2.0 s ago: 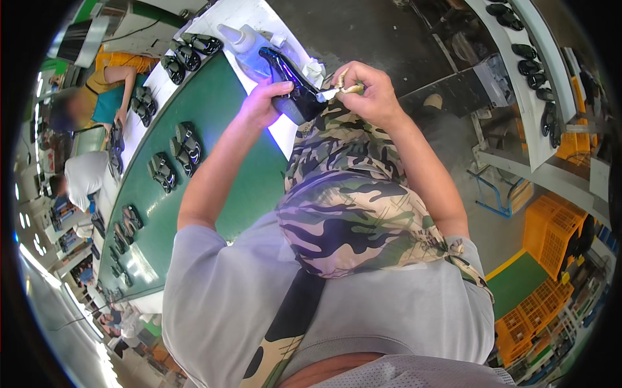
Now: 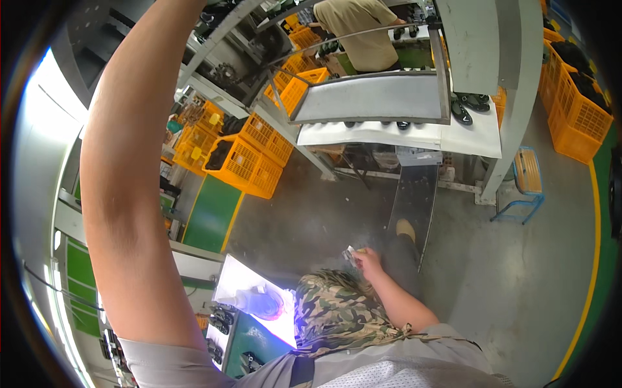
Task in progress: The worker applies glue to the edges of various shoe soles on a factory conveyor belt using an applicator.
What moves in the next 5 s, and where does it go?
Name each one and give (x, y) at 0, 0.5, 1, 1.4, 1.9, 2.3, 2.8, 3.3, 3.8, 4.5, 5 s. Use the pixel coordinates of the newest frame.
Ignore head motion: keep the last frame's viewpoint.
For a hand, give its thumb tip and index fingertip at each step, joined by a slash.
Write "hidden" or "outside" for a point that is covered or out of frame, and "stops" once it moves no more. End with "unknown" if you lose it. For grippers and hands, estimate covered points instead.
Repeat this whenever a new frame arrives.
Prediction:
glue applicator brush: (352, 255) (358, 255) (363, 251) (355, 249) (333, 255) (320, 261) (316, 266) (260, 289) (255, 298) (246, 300) (249, 302)
glossy black shoe: (248, 361) (248, 361) (248, 361) (248, 361) (253, 356) (262, 360) (258, 351) (226, 334) (221, 336) (236, 325) (234, 331)
left hand: outside (314, 172)/(308, 139) (307, 358)/(299, 358) (281, 360)/(274, 365) (270, 346)/(265, 350) (300, 358)/(287, 350) (284, 352)/(285, 350) (262, 320)/(247, 312) (255, 319)/(243, 313) (273, 325)/(263, 312) (272, 336)/(272, 319)
right hand: (353, 253)/(357, 252) (359, 251)/(363, 252) (364, 246)/(362, 248) (355, 243)/(353, 247) (332, 250)/(332, 251) (319, 255)/(320, 256) (314, 261)/(319, 259) (259, 292)/(262, 286) (253, 299)/(254, 293) (247, 303)/(248, 297) (251, 303)/(251, 298)

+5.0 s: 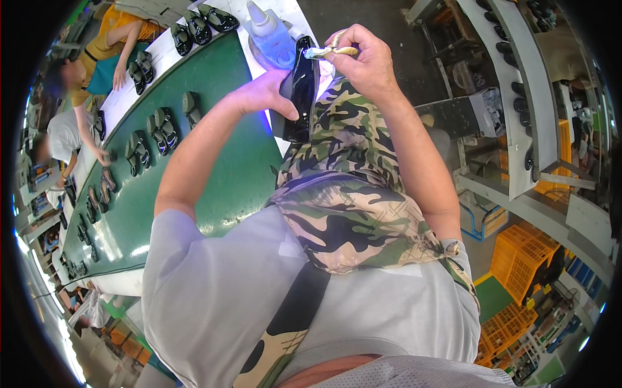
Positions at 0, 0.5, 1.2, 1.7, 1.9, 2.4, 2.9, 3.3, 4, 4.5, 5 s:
glue applicator brush: (329, 51) (319, 74) (352, 79) (372, 82) (383, 80) (434, 89) (429, 102) (426, 101) (416, 100) (419, 93) (389, 79)
glossy black shoe: (300, 90) (292, 86) (291, 74) (310, 62) (328, 51) (423, 32) (528, 13) (527, 18) (526, 28) stops
glossy black shoe: (191, 110) (191, 110) (191, 110) (191, 110) (191, 110) (191, 110) (191, 110) (191, 110) (191, 110) (218, 103) (230, 123)
left hand: (294, 118)/(306, 89) (288, 99)/(303, 82) (288, 79)/(298, 61) (321, 78)/(318, 54) (343, 77)/(332, 49) (416, 49)/(412, 26) (523, 20)/outside (518, 29)/(520, 18) (218, 124)/(205, 125) (221, 96)/(211, 95) (240, 124)/(221, 122)
right hand: (330, 55)/(342, 51) (320, 76)/(331, 72) (350, 83)/(360, 81) (373, 82)/(381, 84) (380, 79)/(387, 81) (436, 87)/(436, 91) (431, 101)/(432, 106) (425, 100)/(428, 104) (421, 98)/(419, 98) (426, 90)/(423, 92) (396, 73)/(397, 77)

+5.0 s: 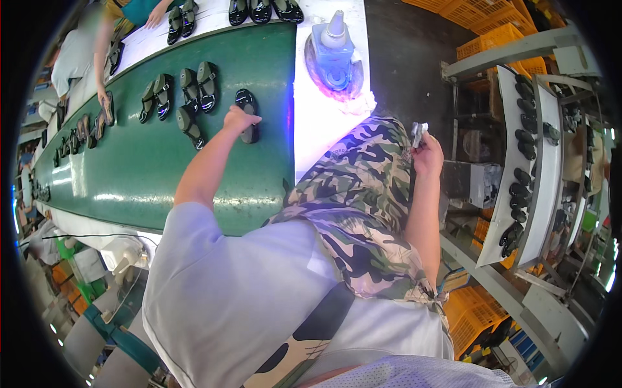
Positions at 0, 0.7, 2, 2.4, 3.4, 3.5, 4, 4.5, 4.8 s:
glue applicator brush: (419, 135) (409, 105) (428, 113) (413, 116) (404, 151) (410, 145) (414, 148) (437, 159) (424, 169)
glossy black shoe: (247, 114) (394, 129) (441, 173) (437, 179) (443, 171) (451, 175) (496, 199) (552, 241) (580, 173)
left hand: (259, 121)/(240, 110) (339, 116)/(338, 84) (354, 154)/(373, 122) (360, 149)/(376, 123) (352, 113)/(361, 103) (351, 110)/(361, 99) (373, 122)/(378, 98) (444, 128)/(448, 95) (560, 142)/(567, 122)
right hand: (427, 132)/(426, 135) (410, 109)/(416, 107) (425, 115)/(433, 115) (410, 119)/(421, 121) (401, 154)/(411, 155) (405, 150)/(414, 151) (414, 149)/(419, 151) (438, 159)/(438, 161) (428, 166)/(427, 170)

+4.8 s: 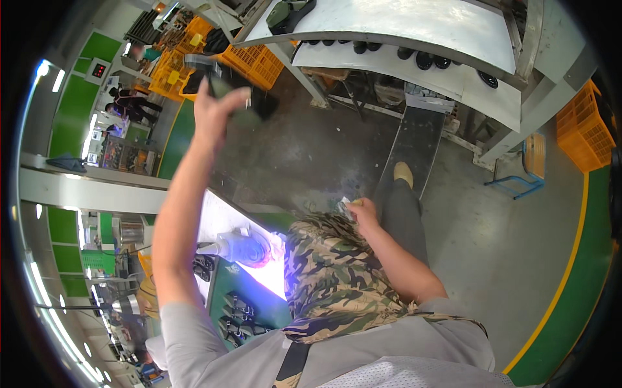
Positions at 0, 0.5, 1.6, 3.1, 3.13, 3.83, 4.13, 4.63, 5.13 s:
glue applicator brush: (348, 207) (347, 202) (347, 193) (255, 246) (254, 247) (232, 256) (244, 262) (269, 268) (279, 249)
glossy black shoe: hidden hidden (277, 316) (274, 266) (274, 266) (281, 259) (279, 263) (276, 261) (272, 255)
left hand: (247, 95)/(232, 78) (313, 8)/outside (258, 319)/(248, 317) (258, 278)/(238, 270) (257, 278)/(238, 270) (269, 291)/(259, 265) (260, 291)/(262, 265) (255, 278)/(258, 261) (254, 271)/(254, 254)
right hand: (346, 203)/(352, 203) (345, 202)/(351, 201) (348, 188)/(348, 189) (254, 249)/(256, 242) (253, 251)/(254, 244) (234, 259)/(235, 254) (247, 264)/(247, 260) (273, 269)/(272, 263) (279, 252)/(283, 246)

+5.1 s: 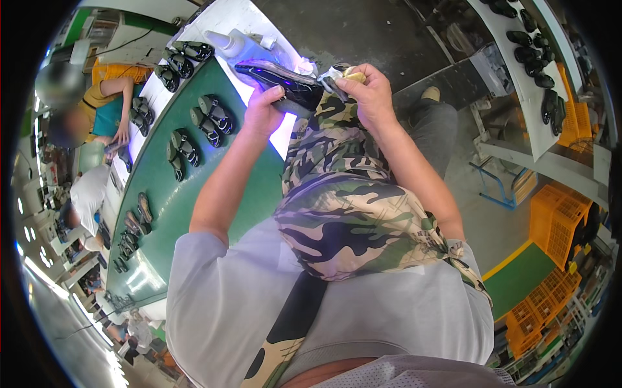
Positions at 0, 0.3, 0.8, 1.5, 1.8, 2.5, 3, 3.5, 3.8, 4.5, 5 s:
glue applicator brush: (340, 79) (363, 70) (418, 71) (407, 85) (417, 87) (335, 57) (278, 56) (276, 58) (274, 56) (278, 43) (250, 53)
glossy black shoe: (280, 85) (294, 59) outside hidden hidden hidden hidden hidden hidden hidden hidden
glossy black shoe: (217, 113) (217, 113) (217, 113) (217, 113) (217, 113) (240, 101) (231, 135) (274, 185) (263, 183) (247, 109) (252, 110)
glossy black shoe: (205, 126) (205, 126) (205, 126) (205, 126) (205, 126) (214, 105) (197, 141) (198, 135) stops
left hand: (279, 89)/(284, 68) (317, 79)/(301, 52) outside unknown
right hand: (339, 81)/(348, 78) (359, 73)/(368, 72) (420, 70)/(421, 76) (411, 84)/(414, 87) (420, 83)/(419, 86) (336, 59)/(340, 57) (278, 63)/(281, 61) (273, 67)/(272, 66) (274, 66)/(274, 64) (277, 44)/(285, 38) (248, 57)/(256, 48)

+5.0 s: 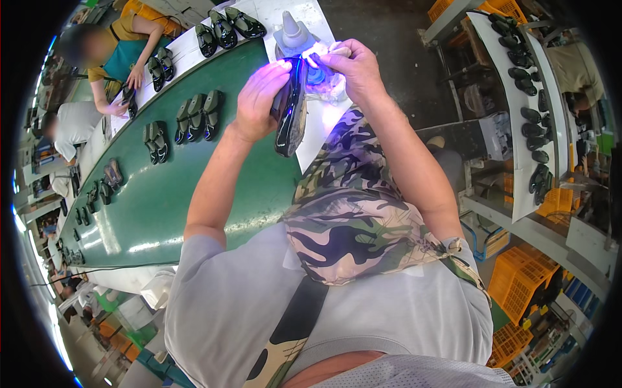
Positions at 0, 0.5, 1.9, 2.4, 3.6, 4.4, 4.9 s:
glue applicator brush: (326, 54) (325, 70) (314, 72) (307, 96) (362, 86) (437, 123) (430, 122)
glossy black shoe: (291, 107) (298, 99) (289, 116) (284, 106) (317, 78) (579, 56) hidden
left hand: (288, 93)/(288, 74) (290, 92)/(294, 70) (289, 127)/(298, 113) (279, 100)/(291, 99) (294, 76)/(298, 61) unknown
right hand: (323, 57)/(332, 52) (325, 71)/(331, 63) (314, 77)/(324, 71) (307, 100)/(316, 93) (357, 91)/(366, 88) (439, 122)/(439, 126) (432, 123)/(433, 125)

